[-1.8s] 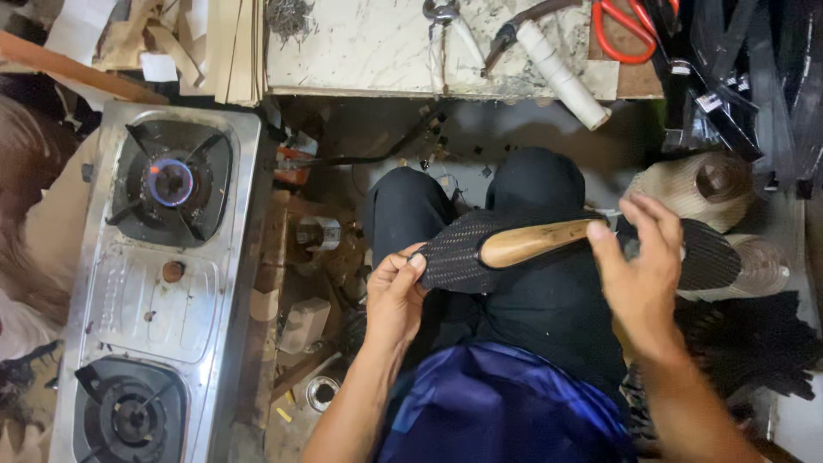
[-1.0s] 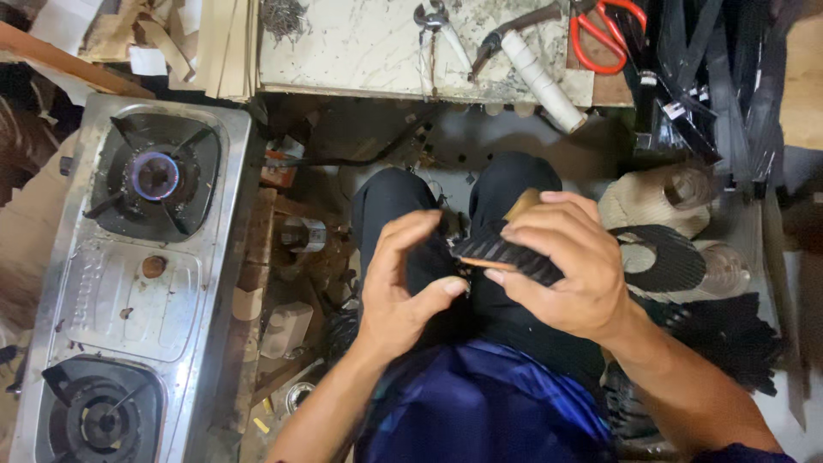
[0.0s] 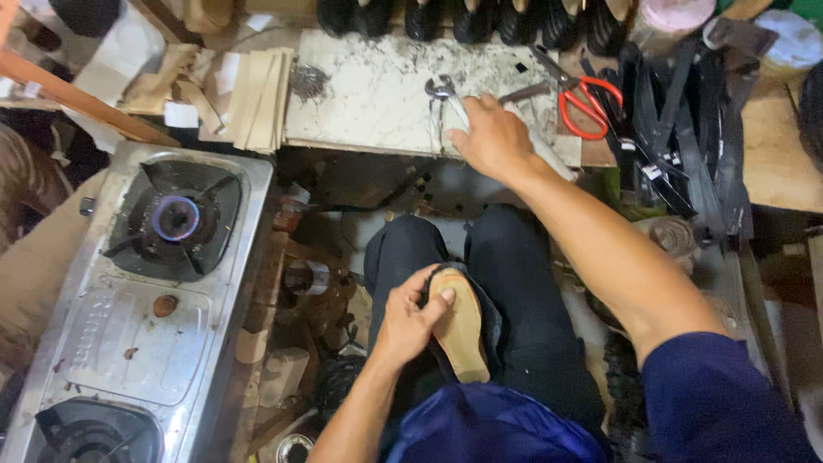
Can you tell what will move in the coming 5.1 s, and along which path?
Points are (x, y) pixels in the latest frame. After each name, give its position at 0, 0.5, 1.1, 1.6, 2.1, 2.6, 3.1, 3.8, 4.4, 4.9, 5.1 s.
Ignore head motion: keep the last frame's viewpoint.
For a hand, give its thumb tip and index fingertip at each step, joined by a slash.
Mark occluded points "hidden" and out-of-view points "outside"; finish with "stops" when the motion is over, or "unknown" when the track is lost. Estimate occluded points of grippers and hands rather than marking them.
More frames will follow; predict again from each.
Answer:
black woven shoe on wooden last: (459, 327) (464, 314) (467, 302) (470, 308) (487, 325) (478, 331) (471, 329) (451, 331) (442, 317) (446, 275) (440, 279)
pincers with white-wrapped handles: (445, 105) (445, 105) (443, 83) (511, 298) (540, 315) (525, 309) (509, 311) (470, 306) (500, 370) (515, 385) (515, 385)
left hand: (447, 292)/(447, 271) (452, 280)/(454, 258) (453, 269)/(454, 248) (468, 278)/(466, 248) (488, 306)/(497, 270) (483, 305)/(486, 266) (466, 308)/(480, 270) (446, 306)/(454, 261) (423, 286)/(427, 249) (341, 261)/(355, 213) (373, 274)/(403, 248)
right hand: (450, 129)/(465, 95) (432, 102)/(440, 70) (452, 87)/(445, 71) (527, 300)/(503, 291) (532, 314)/(536, 329) (518, 319)/(531, 334) (503, 333)/(523, 350) (480, 314)/(494, 317) (505, 381)/(525, 382) (532, 315)/(518, 285) (477, 330)/(502, 297)

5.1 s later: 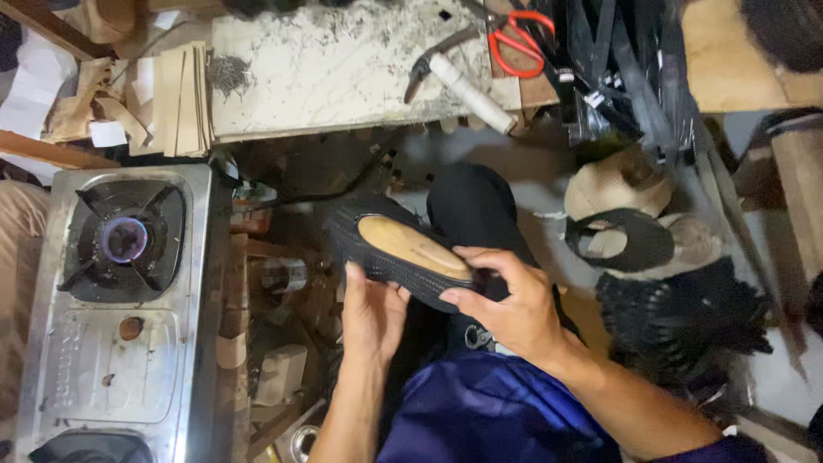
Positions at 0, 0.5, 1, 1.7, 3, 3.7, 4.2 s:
black woven shoe on wooden last: (414, 255) (399, 269) (398, 279) (440, 336) (424, 247) (424, 240) (405, 247)
pincers with white-wrapped handles: (489, 341) hidden hidden hidden (499, 334) (489, 236) (497, 213)
left hand: (348, 262)/(375, 232) (362, 275)/(367, 254) (353, 289)/(358, 264) (399, 321)/(411, 291) (413, 259)/(406, 236) (458, 255)/(441, 229) (454, 252)/(448, 234)
right hand: (458, 297)/(476, 261) (446, 314)/(461, 288) (450, 318)/(462, 285) (468, 297)/(466, 287) (504, 339)/(509, 316) (501, 251)/(488, 240) (512, 218)/(517, 225)

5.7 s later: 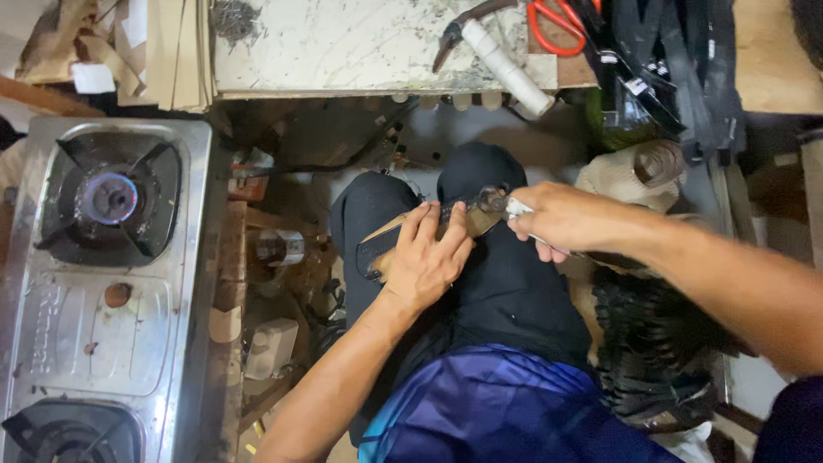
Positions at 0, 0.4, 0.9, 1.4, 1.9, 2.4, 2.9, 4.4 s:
black woven shoe on wooden last: (427, 231) (432, 229) (439, 229) (438, 224) (410, 237) (406, 205) (415, 200) (424, 197)
pincers with white-wrapped handles: (514, 210) (512, 223) (525, 202) (493, 234) (528, 234) (439, 279) (426, 279) (435, 264)
left hand: (462, 247)/(461, 231) (465, 245)/(462, 231) (461, 252)/(454, 234) (464, 247)/(448, 235) (492, 232)/(483, 207) (373, 244)/(357, 218) (388, 268)/(377, 247) (395, 247)/(388, 217)
right hand: (509, 230)/(522, 243) (508, 239)/(519, 246) (524, 215)/(523, 221) (483, 247)/(492, 257) (518, 236)/(513, 251) (433, 284)/(425, 287) (423, 291)/(413, 282) (439, 274)/(429, 259)

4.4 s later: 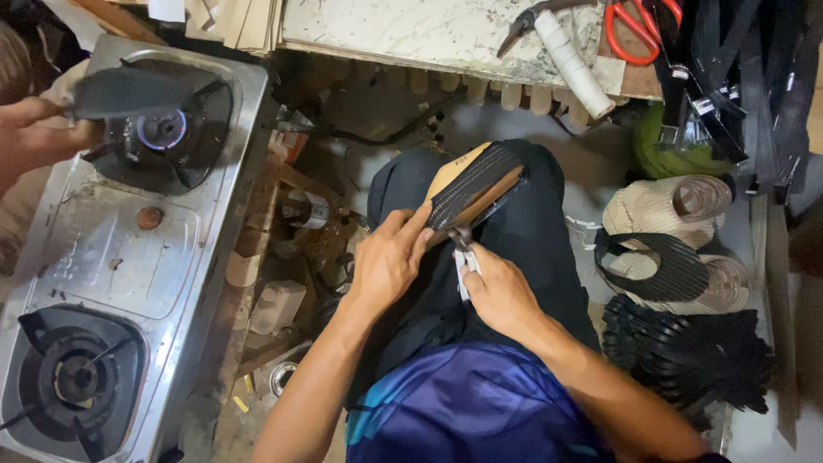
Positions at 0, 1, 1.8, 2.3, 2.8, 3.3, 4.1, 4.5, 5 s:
black woven shoe on wooden last: (468, 190) (466, 194) (456, 208) (463, 228) (462, 261) (485, 275) (508, 282) (510, 283) (502, 283)
pincers with white-wrapped handles: (464, 260) (468, 251) (546, 215) (530, 308) (567, 255) (546, 274) (569, 264) (556, 255) (561, 266)
left hand: (429, 234)/(429, 204) (435, 224)/(427, 203) (411, 239)/(413, 206) (413, 210)/(411, 181) (389, 235)/(400, 175) (477, 221)/(476, 190) (527, 264)/(522, 213) (531, 273)/(522, 219) (523, 249)/(527, 214)
right hand: (466, 270)/(459, 254) (467, 268)/(474, 263) (534, 219)/(536, 216) (528, 284)/(536, 262) (539, 265)/(535, 249) (519, 286)/(524, 278) (565, 282)/(562, 264) (589, 276)/(574, 249) (566, 287)/(556, 241)

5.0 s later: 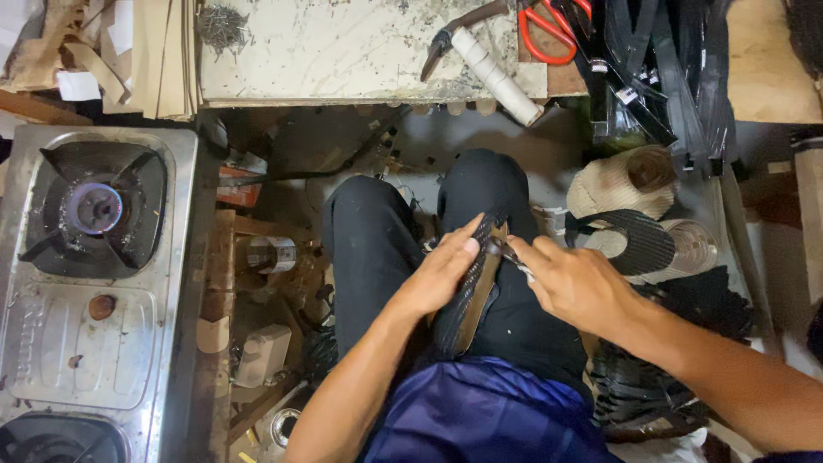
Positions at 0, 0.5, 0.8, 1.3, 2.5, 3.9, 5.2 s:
black woven shoe on wooden last: (469, 286) (480, 286) (471, 286) (481, 286) (477, 298) (457, 304) (437, 278)
pincers with white-wrapped handles: (517, 261) (531, 259) (517, 256) (526, 264) (515, 279) (508, 325) (508, 325)
hammer with white-wrapped handle: (485, 67) (485, 67) (485, 67) (485, 67) (485, 67) (485, 67) (592, 155)
left hand: (482, 249)/(481, 213) (499, 261)/(486, 221) (482, 245)/(482, 210) (498, 253)/(486, 215) (488, 253)/(485, 224) (449, 263)/(456, 248) (395, 189)/(449, 196)
right hand: (528, 278)/(510, 236) (538, 289)/(523, 256) (546, 274)/(522, 227) (531, 293)/(518, 249) (508, 302)/(503, 287) (466, 281)/(464, 243) (515, 176)/(518, 152)

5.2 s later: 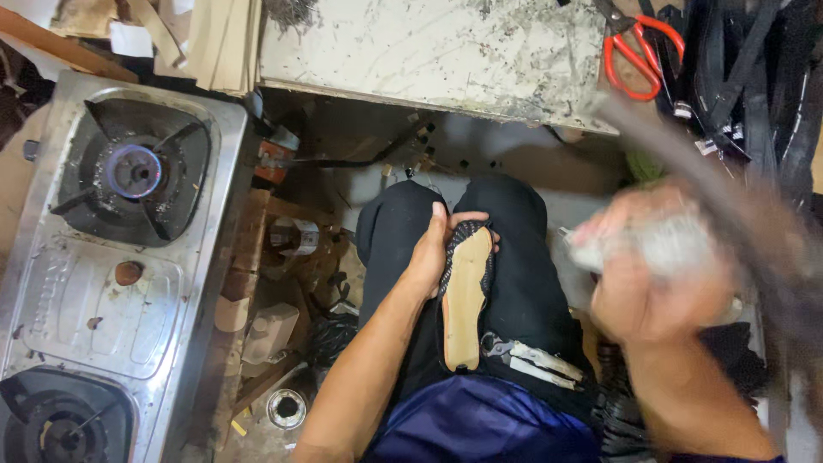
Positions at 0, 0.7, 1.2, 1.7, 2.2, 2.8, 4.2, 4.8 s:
black woven shoe on wooden last: (465, 296) (465, 297) (464, 298) (444, 303) (465, 319) (552, 360) (429, 253) (464, 280)
pincers with white-wrapped handles: (530, 359) (530, 359) (530, 359) (530, 359) (546, 333) (603, 387) (447, 248) (513, 292)
hammer with white-wrapped handle: (675, 219) (530, 258) (571, 152) (585, 98) stops
left hand: (438, 200)/(490, 214) (431, 194)/(491, 204) (484, 238)/(479, 215) (442, 238)/(452, 232) (478, 302)/(476, 263) (550, 374)/(555, 332) (408, 250)/(425, 210) (460, 277)/(458, 230)
right hand: (589, 227)/(596, 201) (521, 302)/(521, 279) (550, 180)/(577, 139) (517, 278)/(515, 259) (533, 363)/(545, 355) (608, 406)/(609, 398) (493, 284)/(457, 231) (506, 310)/(491, 286)

